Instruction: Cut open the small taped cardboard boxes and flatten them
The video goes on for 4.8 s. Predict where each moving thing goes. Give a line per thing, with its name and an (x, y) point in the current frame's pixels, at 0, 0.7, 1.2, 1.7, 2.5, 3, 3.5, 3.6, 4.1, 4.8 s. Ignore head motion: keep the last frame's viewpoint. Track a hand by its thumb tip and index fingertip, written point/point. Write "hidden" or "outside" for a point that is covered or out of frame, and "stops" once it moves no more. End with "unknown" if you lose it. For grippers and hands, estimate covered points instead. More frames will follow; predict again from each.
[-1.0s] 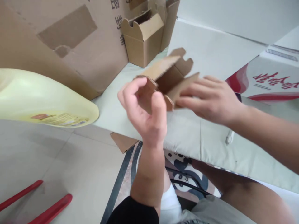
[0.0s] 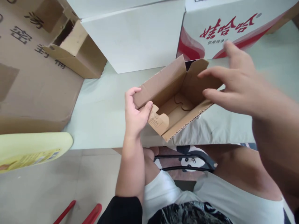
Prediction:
small taped brown cardboard box: (177, 100) (181, 106) (189, 99) (185, 102) (171, 94) (174, 94) (175, 95) (177, 95) (186, 98) (186, 99)
white utility knife: (197, 110) (197, 110) (197, 110) (197, 110) (197, 110) (202, 100) (229, 77) (231, 84) (255, 102) (223, 108)
left hand: (152, 102)/(138, 92) (126, 100)/(145, 106) (152, 106)/(156, 104) (177, 132)/(166, 106) (158, 106)/(154, 107) (163, 102)/(163, 91) (166, 102)/(166, 91) (168, 103)/(168, 91) (180, 106)/(180, 95) (183, 107)/(181, 96)
right hand: (201, 93)/(196, 81) (216, 100)/(221, 85) unknown

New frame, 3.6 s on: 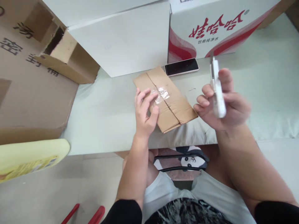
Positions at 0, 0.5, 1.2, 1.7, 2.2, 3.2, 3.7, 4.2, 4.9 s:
small taped brown cardboard box: (164, 100) (173, 102) stops
white utility knife: (217, 87) (229, 110) (207, 112) (206, 114) (212, 115) (215, 118) (218, 119) stops
left hand: (158, 107)/(158, 95) (170, 110)/(170, 98) (172, 111)/(171, 99) stops
right hand: (216, 90)/(207, 69) (224, 96)/(198, 93) (187, 107)/(182, 99) (187, 111)/(184, 107) (191, 109)/(186, 104) (195, 113)/(191, 110) stops

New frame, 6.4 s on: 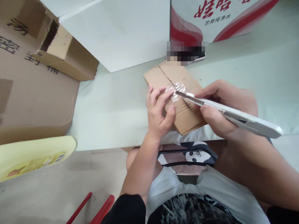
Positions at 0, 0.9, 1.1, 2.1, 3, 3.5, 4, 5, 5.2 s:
white utility knife: (229, 114) (229, 114) (228, 114) (229, 115) (229, 117) (229, 117) (227, 120) stops

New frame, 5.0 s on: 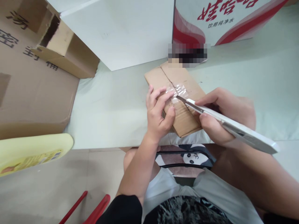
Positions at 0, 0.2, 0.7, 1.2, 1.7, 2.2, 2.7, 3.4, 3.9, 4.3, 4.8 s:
white utility knife: (228, 124) (227, 124) (228, 124) (228, 124) (227, 124) (227, 124) (227, 124) (232, 123) (234, 120) stops

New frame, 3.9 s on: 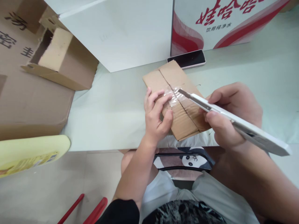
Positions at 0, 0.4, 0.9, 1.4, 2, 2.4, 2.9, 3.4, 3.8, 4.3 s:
small taped brown cardboard box: (176, 100) (175, 100) (173, 101) (174, 101) (173, 101) (171, 99) (179, 112) (162, 110) (164, 101) (177, 104)
white utility knife: (231, 125) (232, 123) (231, 125) (229, 124) (220, 118) (216, 119) (249, 105) (229, 105) (222, 100) hidden
left hand: (172, 111)/(172, 97) (171, 111)/(172, 97) (172, 110)/(172, 97) (171, 111)/(171, 96) (170, 111)/(164, 91) (153, 96)/(140, 75) (140, 94)/(144, 94) (119, 95)/(129, 96) (120, 94)/(127, 94) (134, 96)/(137, 92)

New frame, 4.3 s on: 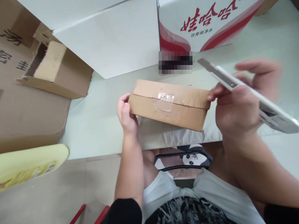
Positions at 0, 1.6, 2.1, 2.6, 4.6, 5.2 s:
small taped brown cardboard box: (169, 105) (183, 109) (183, 110) (184, 108) (184, 102) (184, 105)
white utility knife: hidden (238, 109) (241, 107) (245, 106) hidden (225, 102)
left hand: (127, 101)/(131, 97) (152, 105)/(148, 98) (152, 104)/(149, 98) (152, 104)/(148, 98) (149, 94)/(149, 87) (147, 103)/(153, 98)

